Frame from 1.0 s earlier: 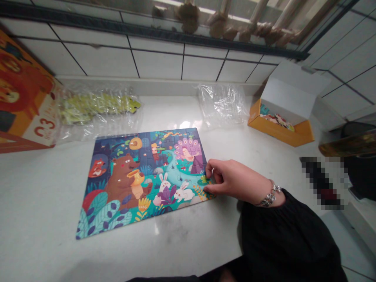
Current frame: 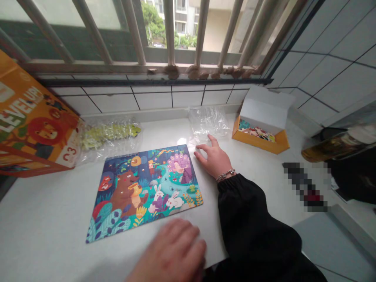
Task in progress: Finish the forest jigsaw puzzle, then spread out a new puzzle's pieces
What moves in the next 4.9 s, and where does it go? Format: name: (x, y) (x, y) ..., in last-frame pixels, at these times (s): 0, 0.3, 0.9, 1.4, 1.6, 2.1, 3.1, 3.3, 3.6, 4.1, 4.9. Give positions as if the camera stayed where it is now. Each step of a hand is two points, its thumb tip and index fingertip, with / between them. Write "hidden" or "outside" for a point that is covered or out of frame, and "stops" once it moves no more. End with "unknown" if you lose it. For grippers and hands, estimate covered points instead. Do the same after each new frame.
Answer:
forest jigsaw puzzle: (147, 188) (147, 188) (150, 187) (187, 177) (193, 165) (194, 146) (194, 139) stops
clear plastic bag: (209, 123) (209, 123) (216, 105) (211, 120) (206, 123) (197, 126) stops
clear plastic bag: (110, 139) (110, 139) (110, 139) (110, 139) (110, 139) (110, 139) (112, 141) (113, 146) (118, 163) (126, 172) (133, 168)
stack of green-backed puzzle pieces: (110, 134) (110, 134) (110, 134) (110, 134) (110, 134) (110, 134) (114, 137) (117, 144) (125, 165) (124, 164) (135, 168)
left hand: (198, 265)/(203, 254) (141, 224)/(146, 197) (125, 221)/(116, 197) (164, 218)/(164, 200) (176, 197)/(172, 182) (186, 170)/(182, 159) (142, 155)/(139, 153) (132, 163)/(133, 170) (116, 172)/(121, 183) (99, 162)/(103, 161) (113, 161)/(116, 164)
right hand: (197, 153)/(198, 149) (199, 147)/(200, 139) (220, 133)/(222, 118) (235, 134)/(238, 113) (227, 134)/(220, 124) (200, 174)/(195, 159) (198, 156)/(194, 149) (193, 157)/(189, 151) (163, 176)/(151, 174) (145, 166)/(134, 160) (136, 179)/(136, 156)

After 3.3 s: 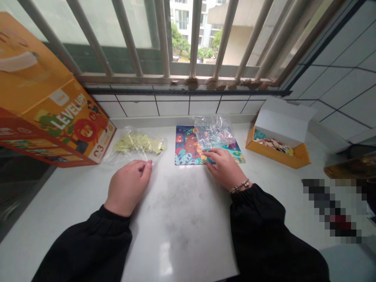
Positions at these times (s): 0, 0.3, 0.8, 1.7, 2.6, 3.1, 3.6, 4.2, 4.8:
clear plastic bag: (136, 146) (140, 162) (143, 171) (150, 168) (155, 168) (152, 164) (144, 152) (136, 139) (136, 139)
stack of green-backed puzzle pieces: (139, 144) (143, 164) (140, 164) (149, 169) (149, 174) (145, 173) (159, 163) (163, 174) (168, 189)
left hand: (151, 163)/(149, 170) (139, 169)/(141, 180) (122, 159)/(124, 159) (136, 159)/(137, 163) (141, 158)/(139, 162) (137, 154)/(144, 159) unknown
right hand: (206, 162)/(203, 156) (177, 178)/(166, 175) (160, 167)/(151, 161) (152, 178)/(154, 157) (156, 178)/(146, 163) (162, 171)/(142, 165) (169, 165)/(159, 154) (176, 173)/(163, 165) (173, 217)/(165, 172)

